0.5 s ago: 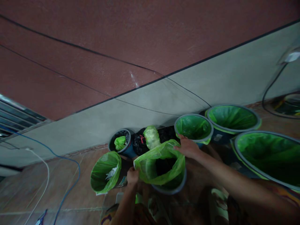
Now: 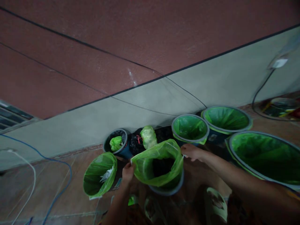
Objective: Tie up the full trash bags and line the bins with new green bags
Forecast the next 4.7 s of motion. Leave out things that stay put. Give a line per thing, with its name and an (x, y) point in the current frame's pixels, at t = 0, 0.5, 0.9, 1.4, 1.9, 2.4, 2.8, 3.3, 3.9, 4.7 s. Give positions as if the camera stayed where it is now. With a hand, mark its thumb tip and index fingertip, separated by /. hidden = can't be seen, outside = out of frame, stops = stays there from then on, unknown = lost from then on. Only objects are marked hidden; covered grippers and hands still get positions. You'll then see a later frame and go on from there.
green trash bag with white drawstrings: (159, 165) (159, 165) (163, 169) (169, 169) (169, 171) (163, 165) (162, 166) (167, 170) (162, 171) (164, 170)
right hand: (180, 153)/(180, 154) (171, 146)/(169, 142) (165, 142)/(161, 138) (163, 149)/(158, 140) (154, 149)/(158, 155) (161, 134)/(160, 134) (157, 142)/(155, 142) (150, 142)/(148, 137) (163, 157)/(167, 163) (163, 158)/(159, 160)

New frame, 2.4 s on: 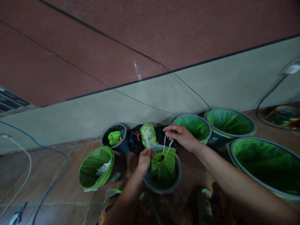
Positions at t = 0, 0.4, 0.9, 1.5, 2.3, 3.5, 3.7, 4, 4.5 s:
green trash bag with white drawstrings: (164, 165) (162, 166) (167, 170) (161, 171) (163, 170) (163, 166) (162, 166) (163, 166) (165, 168)
left hand: (152, 148)/(153, 153) (155, 149)/(157, 154) (168, 162)/(171, 168) (159, 153)/(160, 158) (159, 158)/(164, 152) (154, 156)/(155, 159) (155, 151)/(155, 155) (156, 149)/(155, 154) (161, 153)/(161, 157)
right hand: (164, 134)/(163, 133) (159, 142)/(157, 141) (152, 140)/(149, 135) (163, 157)/(166, 163) (163, 157)/(159, 159) (174, 150)/(176, 153) (169, 147)/(170, 151) (162, 147)/(161, 150) (157, 150)/(157, 151)

